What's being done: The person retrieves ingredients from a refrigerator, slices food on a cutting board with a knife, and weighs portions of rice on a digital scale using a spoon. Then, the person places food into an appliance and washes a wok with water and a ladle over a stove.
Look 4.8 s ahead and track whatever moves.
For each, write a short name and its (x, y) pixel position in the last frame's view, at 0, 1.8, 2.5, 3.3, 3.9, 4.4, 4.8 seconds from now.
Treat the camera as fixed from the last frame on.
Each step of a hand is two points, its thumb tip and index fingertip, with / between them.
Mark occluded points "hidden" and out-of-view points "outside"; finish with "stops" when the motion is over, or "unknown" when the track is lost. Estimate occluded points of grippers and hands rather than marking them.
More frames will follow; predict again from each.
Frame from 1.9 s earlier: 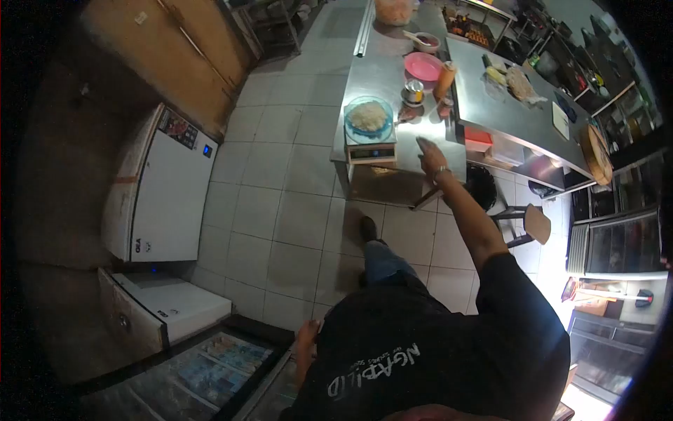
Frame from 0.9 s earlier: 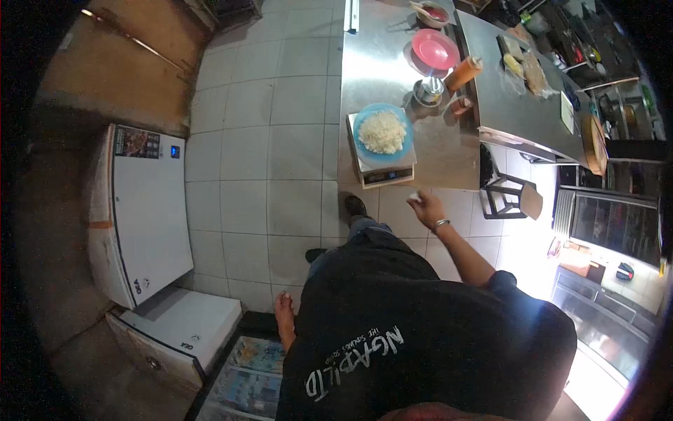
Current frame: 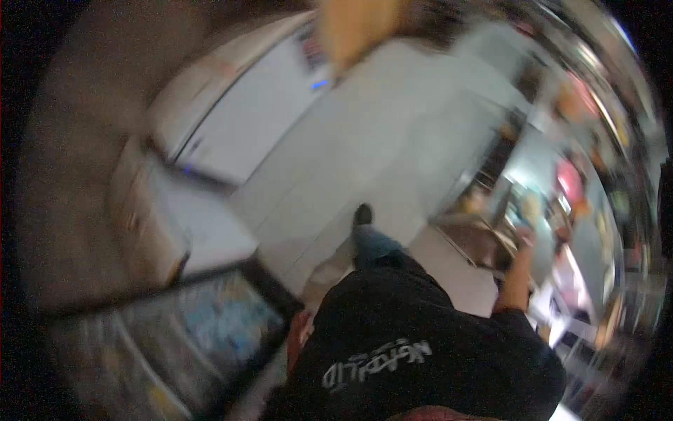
blue plate of rice: (528, 207) (303, 102) (416, 40) (509, 50) outside outside (544, 19)
small steel bowl of diced vegetables: hidden (154, 135) (345, 32) outside outside outside outside
small clear plastic food packet: hidden hidden (410, 74) (501, 69) (525, 15) (530, 19) (534, 21)
left hand: (309, 309)/(310, 309) (153, 142)/(150, 146) (338, 37)/(339, 39) outside outside outside outside
right hand: (519, 213)/(520, 214) (311, 128)/(312, 128) (416, 66)/(421, 68) (508, 66)/(509, 69) (527, 12)/(527, 13) (525, 5)/(524, 6) (541, 27)/(540, 26)

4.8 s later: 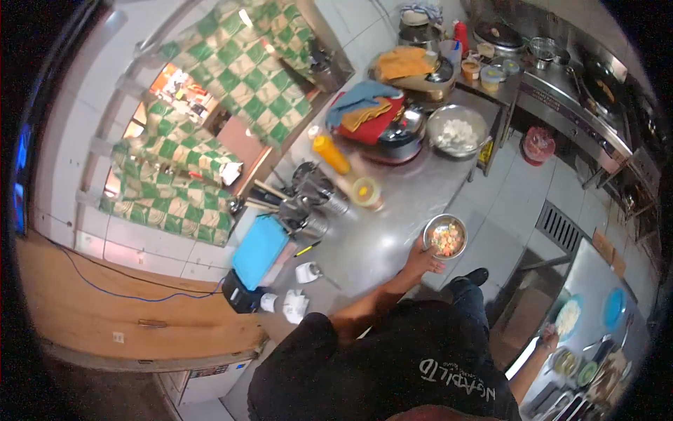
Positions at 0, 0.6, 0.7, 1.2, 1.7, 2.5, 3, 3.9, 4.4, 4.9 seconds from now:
blue plate of rice: (568, 318) (593, 308) stops
small steel bowl of diced vegetables: (445, 237) (538, 146) (544, 133) (558, 88) (555, 81) stops
small clear plastic food packet: (506, 368) (558, 299) (576, 270) (595, 122) (582, 97) (564, 71) (576, 56) (581, 79) (580, 73) hidden
long steel ladle: hidden (576, 85) (576, 85) (576, 85) (575, 78) (559, 53) (567, 40) (572, 56) (571, 50) (565, 43)
left hand: (438, 243)/(429, 232) (533, 149)/(528, 148) (540, 136)/(535, 136) (557, 90)/(553, 91) (555, 81)/(550, 81) (536, 82)/(532, 87) (542, 70)/(544, 76) (550, 77)/(551, 81) (550, 90)/(551, 92) (555, 99)/(557, 106)
right hand: (555, 324)/(552, 322) (577, 298)/(573, 296) (590, 261)/(585, 264) (592, 119)/(596, 119) (574, 100)/(579, 97) (563, 61)/(562, 64) (577, 47)/(575, 49) (581, 72)/(580, 75) (582, 68)/(580, 69) (563, 56)/(568, 59)

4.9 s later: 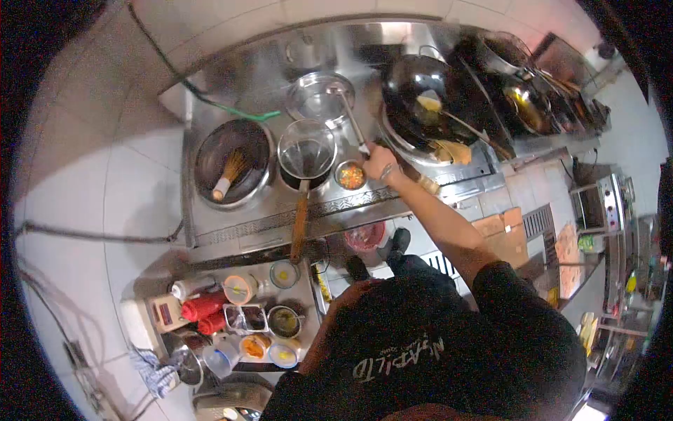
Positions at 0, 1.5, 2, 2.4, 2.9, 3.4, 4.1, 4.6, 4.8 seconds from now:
small clear plastic food packet: hidden (577, 248) (596, 220) (606, 210) (609, 189) (607, 159) (600, 150) stops
left hand: (378, 287)/(383, 281) (578, 244)/(577, 242) (595, 216)/(594, 216) (607, 207)/(606, 209) (610, 187)/(609, 188) (607, 157)/(606, 159) (600, 147)/(599, 149) stops
right hand: (357, 156)/(366, 144) (579, 250)/(574, 247) (597, 222)/(595, 222) (608, 217)/(607, 216) (610, 188)/(609, 189) (606, 171)/(604, 172) (583, 162)/(583, 162) stops

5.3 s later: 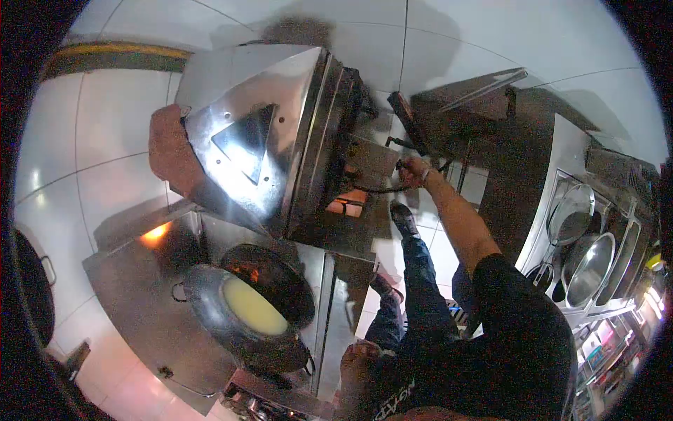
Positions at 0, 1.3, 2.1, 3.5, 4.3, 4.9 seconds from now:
small clear plastic food packet: (364, 349) (378, 281) (374, 191) hidden hidden hidden
steel appliance lid with triangular window: (252, 139) (252, 139) (215, 128) (244, 124) stops
brown cloth: (173, 147) (173, 147) (138, 145) (158, 155) stops
large black two-handled wok: (242, 310) (242, 310) (242, 310) (251, 308) (260, 312) outside
left hand: (368, 344)/(375, 345) (380, 295)/(362, 281) (135, 137)/(125, 139) (164, 287)/(158, 279) (170, 284)/(167, 280) outside
right hand: (402, 165)/(400, 169) (406, 260)/(380, 230) (377, 195)/(380, 172) (326, 374)/(322, 367) (341, 375)/(346, 371) outside

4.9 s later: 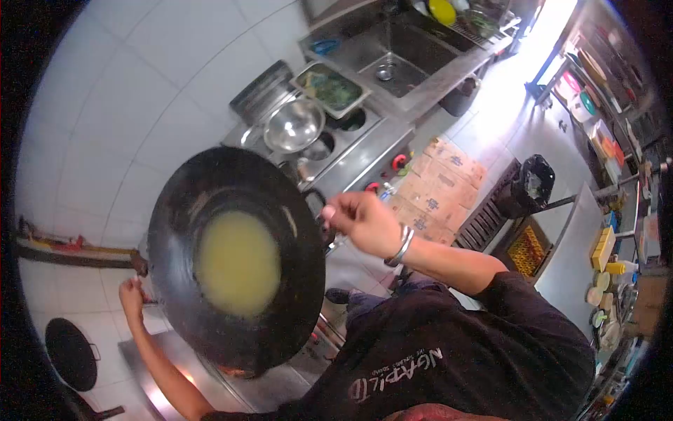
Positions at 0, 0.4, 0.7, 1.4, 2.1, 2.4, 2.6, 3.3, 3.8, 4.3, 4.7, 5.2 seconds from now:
large black two-handled wok: (237, 261) (388, 129) (445, 100) (452, 81) (445, 53) (441, 45) (418, 52) (302, 284) (233, 348) (220, 354) stops
thin steel swivel faucet: hidden hidden hidden hidden hidden hidden hidden hidden outside outside outside (179, 417)
left hand: (134, 272)/(139, 282) (244, 95)/(242, 109) (357, 54)/(350, 65) (380, 68)/(377, 73) (410, 117)/(404, 113) (391, 92)/(392, 94) (361, 116)/(366, 128) (329, 388)/(338, 384) (230, 399)/(225, 401) (185, 368)/(180, 376) (249, 391)/(247, 388) (340, 345)/(334, 342)
right hand: (325, 213)/(332, 224) (512, 89)/(504, 97) (533, 75)/(530, 82) (492, 35)/(494, 37) outside outside outside (196, 191)/(200, 187) (208, 286)/(215, 286) (225, 312)/(231, 313) (190, 370)/(189, 365) (178, 398)/(178, 396)

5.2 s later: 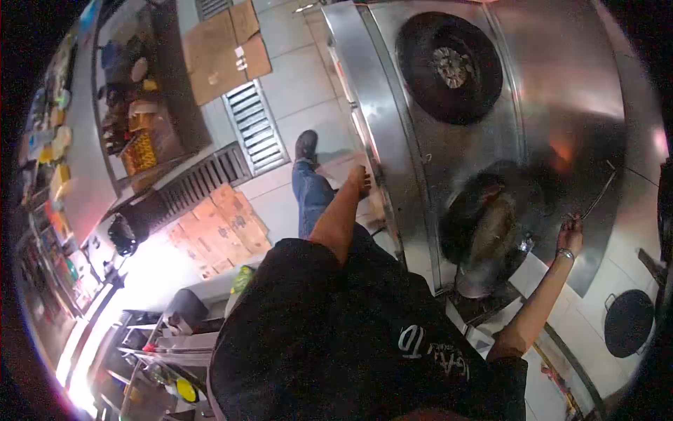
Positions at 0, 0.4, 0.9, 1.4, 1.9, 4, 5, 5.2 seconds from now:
thin steel swivel faucet: (596, 197) (613, 207) (611, 206) (611, 215) (613, 210) (612, 199) hidden hidden
left hand: (362, 164)/(367, 169) (382, 173)/(386, 177) (393, 179)/(397, 184) (390, 182)/(394, 189) (378, 182)/(381, 190) (276, 225)/(277, 200) (336, 225)/(371, 212) (419, 277)/(432, 275)
right hand: (577, 219)/(576, 213) (596, 240)/(599, 231) (602, 231)/(602, 229) (607, 228)/(601, 232) (608, 221)/(601, 230) (607, 218)/(607, 216) (601, 226)/(605, 221) (596, 220)/(600, 214)

